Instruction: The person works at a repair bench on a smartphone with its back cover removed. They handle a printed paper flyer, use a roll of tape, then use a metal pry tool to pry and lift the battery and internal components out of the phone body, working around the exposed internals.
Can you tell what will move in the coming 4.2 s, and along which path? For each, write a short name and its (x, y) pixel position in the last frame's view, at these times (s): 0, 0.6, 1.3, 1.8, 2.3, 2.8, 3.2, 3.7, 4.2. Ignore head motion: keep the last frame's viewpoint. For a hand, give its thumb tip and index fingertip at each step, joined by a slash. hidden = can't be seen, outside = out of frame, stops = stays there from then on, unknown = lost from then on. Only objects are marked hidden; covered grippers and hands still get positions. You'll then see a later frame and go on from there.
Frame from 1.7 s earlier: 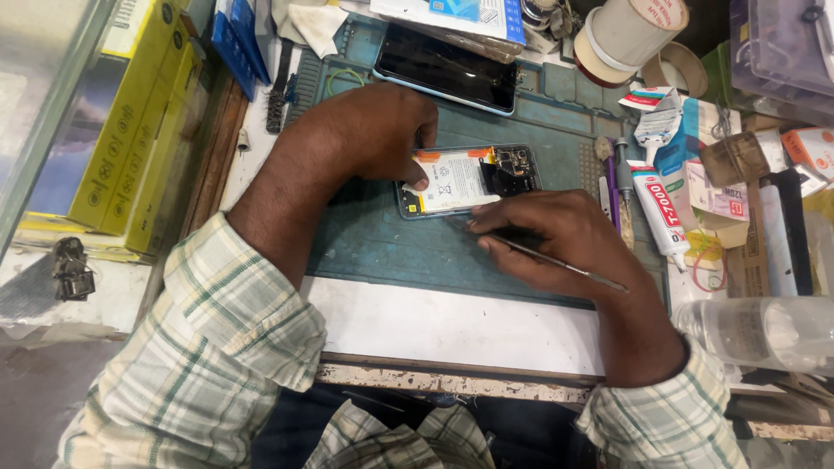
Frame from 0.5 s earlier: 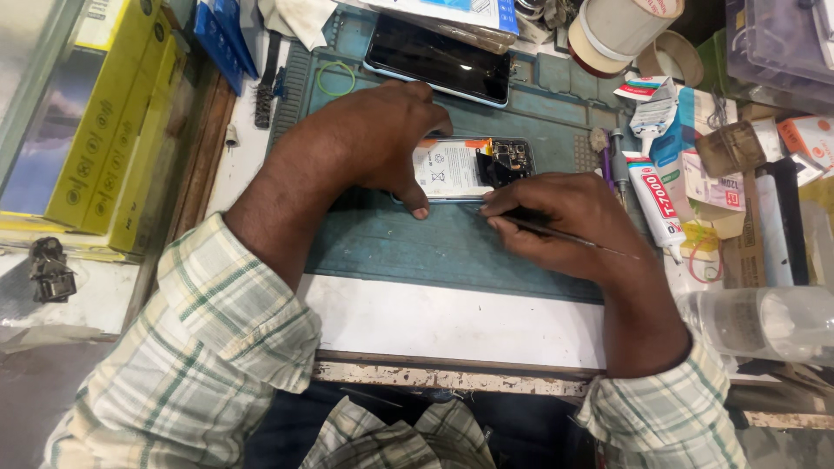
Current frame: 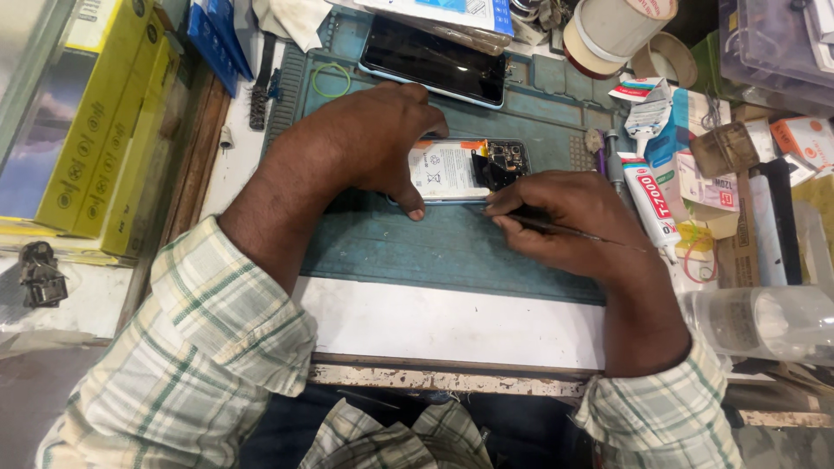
thin metal pry tool: (564, 231) (577, 217) (611, 194) (609, 182) (600, 146) (593, 154) (595, 146) stops
right hand: (505, 232)/(501, 211) (521, 222)/(517, 208) (551, 209)/(551, 196) (555, 185)/(555, 180) (547, 169)/(551, 172) (547, 165)/(547, 156) (549, 160)/(546, 164) (550, 160)/(547, 166) (552, 160)/(548, 153)

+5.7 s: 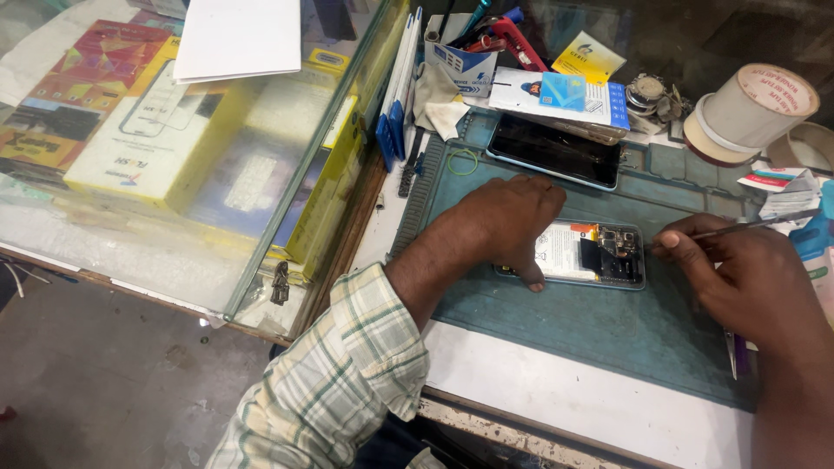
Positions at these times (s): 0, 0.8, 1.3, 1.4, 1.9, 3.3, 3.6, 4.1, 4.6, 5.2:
light blue smartphone with exposed battery: (571, 253) (564, 261) (562, 282) (564, 279) (578, 267) (587, 259) stops
thin metal pry tool: (731, 229) (756, 229) (753, 235) (757, 235) (780, 236) (735, 253) (740, 248) (744, 246) (740, 250) (746, 246)
left hand: (532, 290)/(555, 201) (520, 296)/(563, 226) (550, 290)/(565, 248) (553, 282)/(570, 247) (535, 284)/(567, 254) (573, 276)/(579, 256) (573, 276)/(580, 257) stops
right hand: (669, 238)/(668, 248) (709, 213)/(696, 222) (692, 220)/(680, 228) (696, 220)/(683, 227) (719, 215)/(700, 219) (662, 254)/(651, 262) (671, 249)/(658, 264) (676, 249)/(660, 264) (678, 252)/(663, 269) (682, 248)/(668, 268)

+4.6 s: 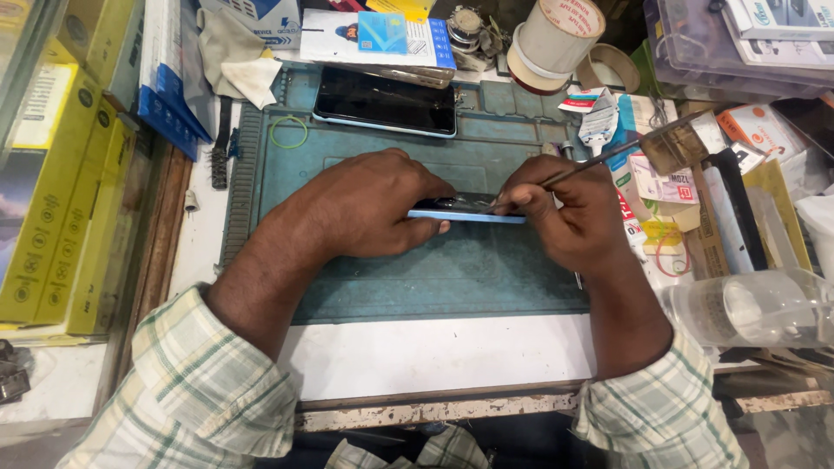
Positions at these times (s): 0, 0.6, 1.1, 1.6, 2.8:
light blue smartphone with exposed battery: (451, 210) (450, 209) (451, 207) (439, 227) (432, 181)
thin metal pry tool: (569, 172) (573, 168) (582, 153) (530, 158) (522, 175)
left hand: (440, 230)/(446, 207) (443, 230)/(447, 201) (440, 230)/(444, 201) (405, 266)/(445, 208) (411, 155)/(407, 154)
right hand: (523, 185)/(515, 203) (525, 181)/(519, 201) (548, 170)/(540, 199) (525, 177)/(527, 147) (514, 193)/(525, 158)

